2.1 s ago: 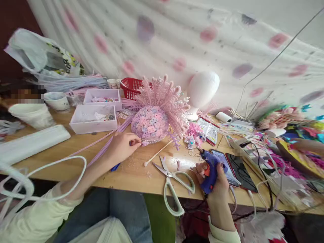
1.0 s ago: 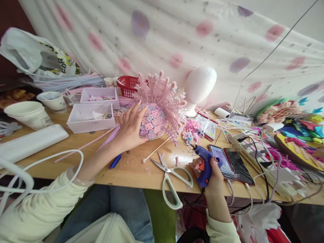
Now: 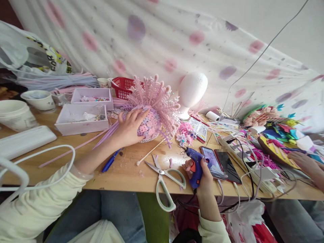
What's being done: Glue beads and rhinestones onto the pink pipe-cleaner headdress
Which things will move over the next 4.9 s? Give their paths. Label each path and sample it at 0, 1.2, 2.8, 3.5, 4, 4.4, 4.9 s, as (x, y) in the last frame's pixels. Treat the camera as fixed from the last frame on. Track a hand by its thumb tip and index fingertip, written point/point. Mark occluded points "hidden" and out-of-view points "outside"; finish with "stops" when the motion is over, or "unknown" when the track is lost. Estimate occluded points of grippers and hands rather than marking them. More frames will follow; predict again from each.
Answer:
blue hot glue gun: hidden (196, 166) (197, 166) (192, 159) (188, 159) (189, 162) (189, 162)
left hand: (142, 134)/(148, 112) (133, 122)/(135, 101) (111, 152)/(117, 149) (112, 164)/(115, 153) (107, 165)/(113, 155) (107, 169)/(113, 155) (106, 168)/(114, 158)

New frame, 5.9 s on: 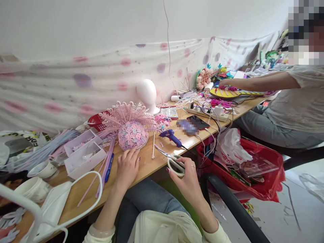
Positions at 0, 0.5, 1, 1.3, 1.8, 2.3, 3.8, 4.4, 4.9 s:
pale green-handled scissors: (172, 162) (172, 161) (163, 149) (159, 148) (167, 149) stops
left hand: (136, 158)/(140, 151) (136, 163)/(140, 159) (130, 170)/(135, 166) (125, 158)/(130, 152) (126, 140)/(122, 132) (132, 141)/(124, 131) (89, 162)/(96, 153) (33, 181)/outside (61, 169)/(55, 163)
right hand: (172, 168)/(176, 162) (172, 166)/(175, 164) (155, 153)/(161, 155) (151, 149)/(156, 152) (134, 137)/(138, 126) (134, 133)/(138, 126) (135, 133)/(133, 131) unknown

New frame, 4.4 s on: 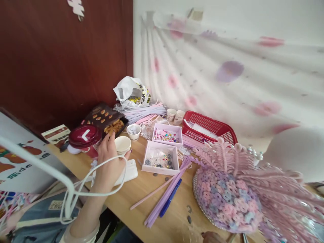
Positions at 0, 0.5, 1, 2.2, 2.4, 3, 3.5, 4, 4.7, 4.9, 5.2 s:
blue pen: (171, 197) (171, 197) (171, 197) (171, 197) (177, 188) (187, 197) (190, 216) stops
small bunch of purple pipe cleaners: (165, 194) (165, 194) (165, 194) (165, 194) (170, 189) (183, 196) (191, 208) stops
single pink pipe cleaner: (151, 194) (151, 194) (151, 194) (151, 194) (151, 210) hidden hidden hidden hidden hidden hidden
left hand: (126, 146)/(115, 130) (143, 158)/(144, 148) (139, 154)/(149, 142) (139, 169)/(140, 152) (146, 175)/(157, 167) (163, 215)/(174, 208) (169, 152)/(170, 142) (169, 153)/(168, 143) (167, 152)/(169, 144) (167, 153)/(168, 146) (167, 155)/(168, 150)

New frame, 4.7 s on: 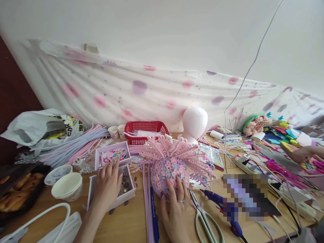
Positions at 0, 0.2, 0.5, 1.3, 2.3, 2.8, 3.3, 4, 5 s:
lilac tray of pearls and beads: (113, 187) (113, 187) (113, 189) (115, 190) (112, 193) (113, 197) (114, 199) (112, 208) (119, 236)
lilac tray of colourful rhinestones: (113, 155) (113, 155) (113, 155) (113, 155) (113, 155) (115, 158) (116, 160) (116, 164) (119, 183)
left hand: (118, 172)/(118, 163) (118, 173)/(118, 165) (118, 175)/(119, 169) (114, 173)/(118, 166) (106, 186)/(114, 186) (102, 168)/(109, 167) (112, 169)/(113, 177) (109, 173)/(109, 183) (95, 184)/(109, 181)
right hand: (167, 196)/(166, 181) (167, 196)/(167, 181) (168, 196)/(166, 182) (168, 195)/(166, 182) (130, 206)/(123, 198) (131, 202)/(123, 197) (132, 202)/(123, 197) (126, 199)/(120, 205) (132, 212)/(130, 230)

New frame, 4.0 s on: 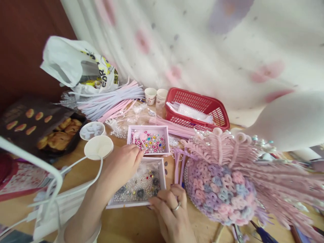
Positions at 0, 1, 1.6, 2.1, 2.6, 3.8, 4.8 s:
lilac tray of pearls and beads: (138, 183) (142, 218) (143, 210) stops
lilac tray of colourful rhinestones: (148, 140) (149, 166) (145, 166) stops
clear plastic bag of pink beads: (134, 113) (134, 113) (134, 113) (144, 123) (145, 120) (179, 131) (209, 220)
left hand: (140, 150)/(139, 159) (125, 160)/(139, 158) (116, 146)/(130, 145) (150, 119)/(148, 116) (157, 119)/(155, 112) (178, 123)/(181, 125) (208, 241)/(199, 212)
right hand: (158, 200)/(150, 201) (170, 242)/outside unknown

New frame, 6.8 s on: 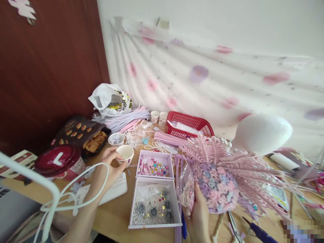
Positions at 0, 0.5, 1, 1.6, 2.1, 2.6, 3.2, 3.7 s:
clear plastic bag of pink beads: (186, 188) (182, 187) (179, 187) (209, 185) (209, 177) (199, 170) (182, 167) (175, 165)
white paper cup: (125, 154) (126, 157) (123, 151) (170, 194) (175, 195) (170, 191) (164, 188) (160, 186)
left hand: (125, 159)/(121, 163) (127, 159)/(126, 152) (133, 155)/(124, 139) (174, 202)/(170, 165) (182, 204)/(171, 165) (179, 199)/(167, 161) (174, 199)/(163, 162) (169, 196)/(162, 166)

